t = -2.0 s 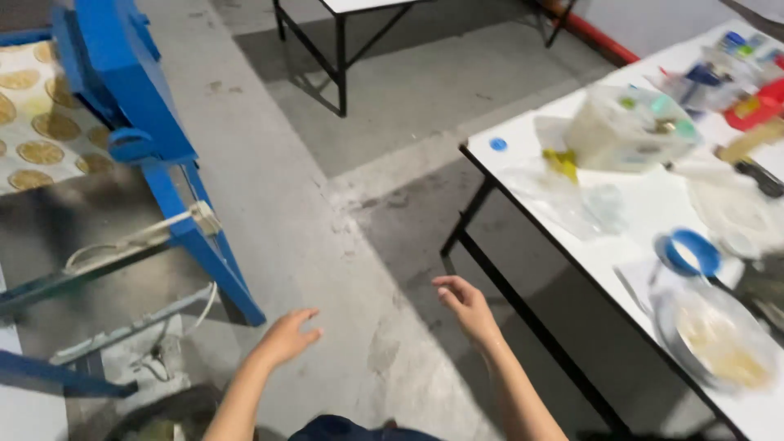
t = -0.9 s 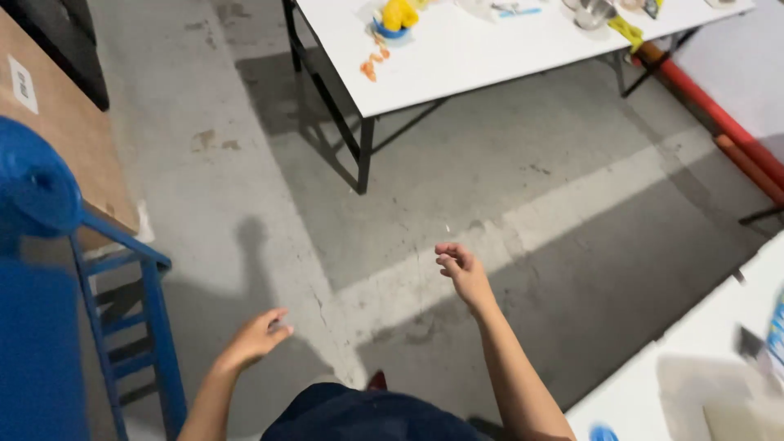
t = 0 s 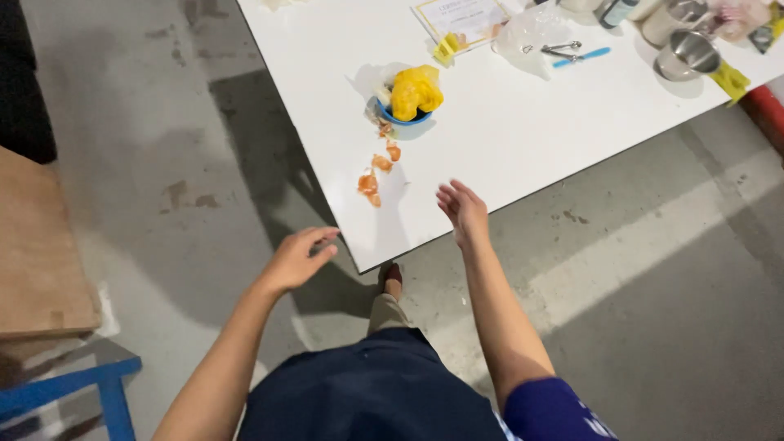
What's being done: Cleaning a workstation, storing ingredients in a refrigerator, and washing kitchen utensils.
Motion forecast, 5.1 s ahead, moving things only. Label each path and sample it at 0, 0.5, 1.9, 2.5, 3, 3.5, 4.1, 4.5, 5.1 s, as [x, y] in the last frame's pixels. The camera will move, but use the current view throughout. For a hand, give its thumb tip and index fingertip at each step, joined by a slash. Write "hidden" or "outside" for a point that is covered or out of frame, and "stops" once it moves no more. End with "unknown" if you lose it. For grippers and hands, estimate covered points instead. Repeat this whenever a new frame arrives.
blue bowl with yellow plastic bag: [410, 97] [400, 79] [385, 70] stops
onion peels: [377, 172] [377, 172] [383, 177] [379, 190] [375, 193] [353, 206] [387, 147] [458, 157] [445, 172]
left hand: [331, 248]/[333, 230] [353, 175]/[350, 169] [373, 143]/[376, 136] [357, 148]/[364, 137] [354, 165]/[363, 160] [340, 186]/[337, 178] [335, 168]/[335, 160] [358, 170]/[362, 162] [443, 153]/[447, 149]
right hand: [456, 191]/[450, 181] [419, 108]/[408, 112] [422, 117]/[417, 105] [403, 164]/[396, 148] [399, 179]/[398, 158] [351, 199]/[339, 166] [383, 131]/[384, 134] [452, 136]/[454, 154] [450, 150]/[445, 157]

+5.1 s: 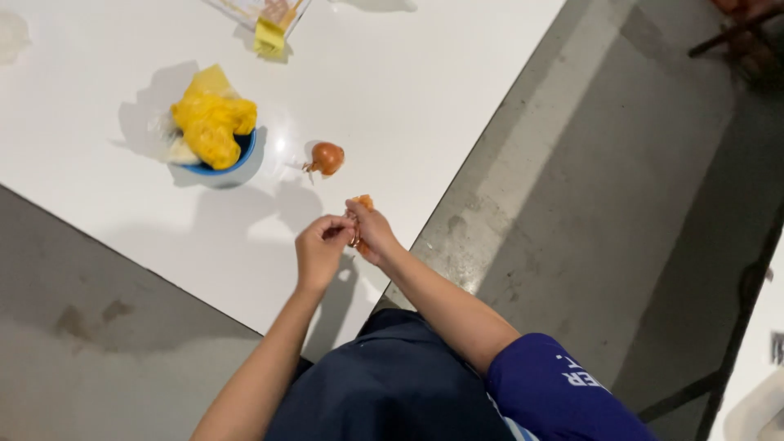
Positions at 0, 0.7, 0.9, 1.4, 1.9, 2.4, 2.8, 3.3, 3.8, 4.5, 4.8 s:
onion peels: [360, 220] [385, 248] [388, 247] [441, 295] [524, 429] outside outside outside outside outside outside
half onion: [326, 158] [326, 158] [326, 158] [319, 151] [436, 243] outside outside outside outside outside outside
left hand: [350, 231]/[351, 225] [383, 238]/[385, 231] [377, 227]/[375, 212] [320, 168]/[319, 143] [441, 253]/[431, 238] outside outside outside outside outside outside
right hand: [353, 200]/[351, 212] [382, 215]/[375, 219] [388, 215]/[387, 226] [449, 274]/[445, 282] [534, 414]/[529, 435] outside outside outside outside outside outside

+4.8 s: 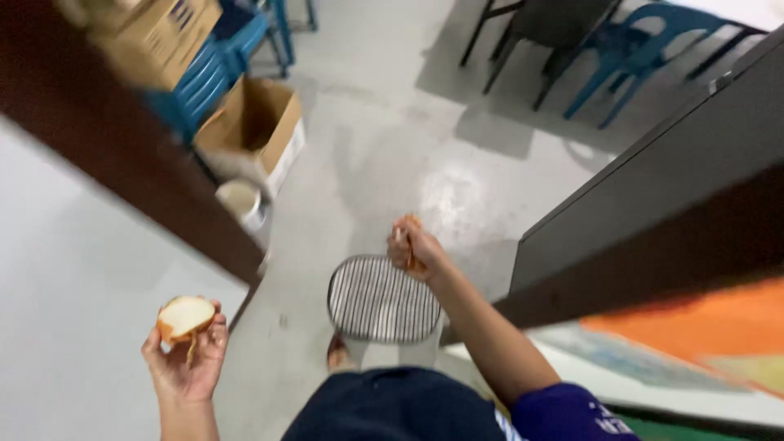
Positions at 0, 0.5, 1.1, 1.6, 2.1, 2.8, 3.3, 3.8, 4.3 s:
onion peels: [408, 243] [496, 136] [550, 31] [620, 47] outside outside stops
half onion: [185, 318] [368, 64] outside outside outside outside outside stops
left hand: [150, 335]/[185, 309] [344, 78]/[359, 83] outside outside outside outside outside outside outside
right hand: [404, 227]/[401, 243] [494, 128]/[492, 135] [550, 25]/[550, 32] [626, 41]/[624, 45] outside outside outside outside outside

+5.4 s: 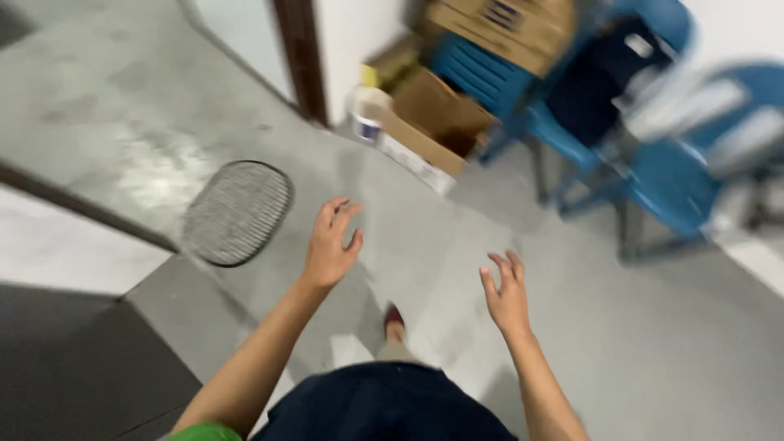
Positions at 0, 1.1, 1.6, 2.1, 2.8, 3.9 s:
left hand: [360, 247]/[358, 223] [23, 81]/outside outside outside outside outside
right hand: [486, 276]/[492, 261] [153, 11]/[156, 11] outside outside outside outside

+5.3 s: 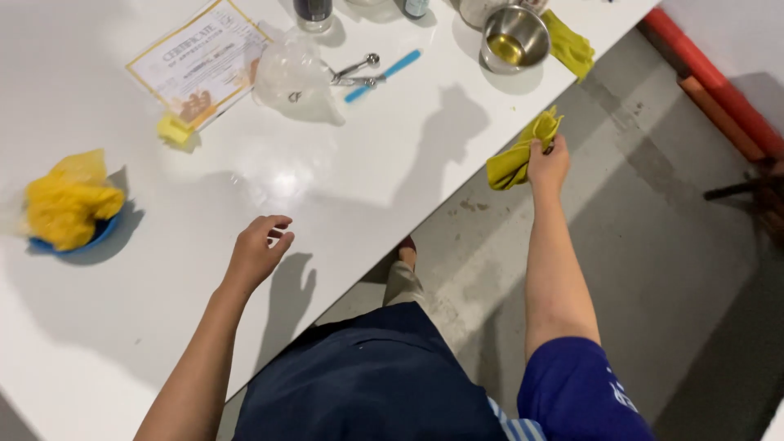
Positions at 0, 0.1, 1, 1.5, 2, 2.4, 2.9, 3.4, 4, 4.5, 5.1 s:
yellow-green cleaning cloth: [522, 153] [516, 132] [443, 47] [442, 48] [439, 47] [360, 83] [378, 122] [367, 94] [334, 226] [317, 161] [216, 148]
metal measuring spoons and blue stick tool: [370, 77] [370, 77] [373, 78] [382, 103] [376, 117] [344, 161] [267, 223] [247, 257] [218, 260] [212, 296] [237, 330]
left hand: [289, 234]/[287, 222] [304, 206]/[301, 195] [364, 95]/[360, 80] [394, 117]/[361, 85] [372, 124]/[368, 124] [342, 165]/[338, 174] [271, 230]/[275, 245] [247, 264]/[256, 277] [218, 265]/[231, 276] [212, 302]/[227, 314] [237, 335]/[249, 335]
right hand: [534, 139]/[543, 134] [527, 119]/[536, 116] [428, 50]/[436, 23] [428, 46]/[433, 23] [424, 44]/[431, 23] [353, 96]/[345, 69] [381, 131]/[363, 122] [361, 96]/[354, 76] [333, 208]/[323, 204] [320, 173]/[307, 156] [218, 156]/[202, 131]

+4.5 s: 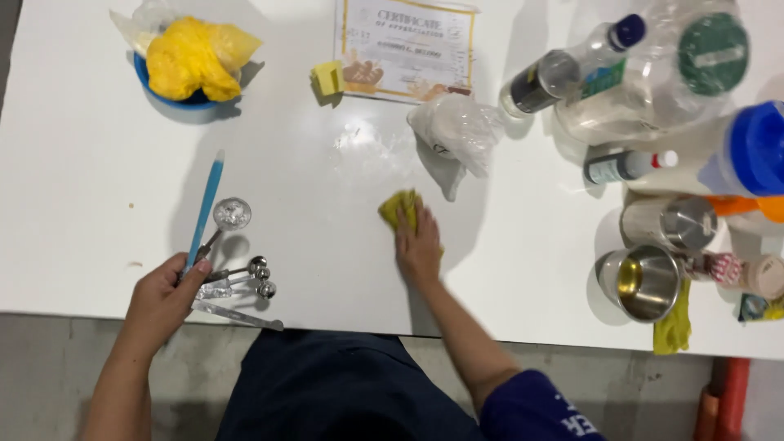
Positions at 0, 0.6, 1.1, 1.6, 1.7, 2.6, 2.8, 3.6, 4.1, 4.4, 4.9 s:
yellow-green cleaning cloth: [405, 216] [346, 127] [310, 159] [218, 287] [227, 305] [90, 289] [175, 208] [99, 224] [177, 291] [175, 187] [522, 294]
metal measuring spoons and blue stick tool: [214, 257] [203, 298] [170, 303] [59, 380] [24, 381] outside outside outside outside outside [23, 313]
left hand: [209, 264]/[210, 280] [198, 304]/[208, 310] [176, 316]/[191, 320] [60, 382]/[81, 380] [27, 385]/[47, 383] outside outside outside outside outside [2, 307]/[21, 325]
right hand: [397, 229]/[403, 205] [340, 135]/[350, 104] [327, 177]/[318, 158] [219, 288]/[200, 281] [245, 303]/[228, 300] [109, 286]/[97, 278] [196, 226]/[188, 208] [105, 242]/[101, 212] [190, 257]/[174, 251] [175, 205]/[163, 182] [451, 290]/[477, 279]

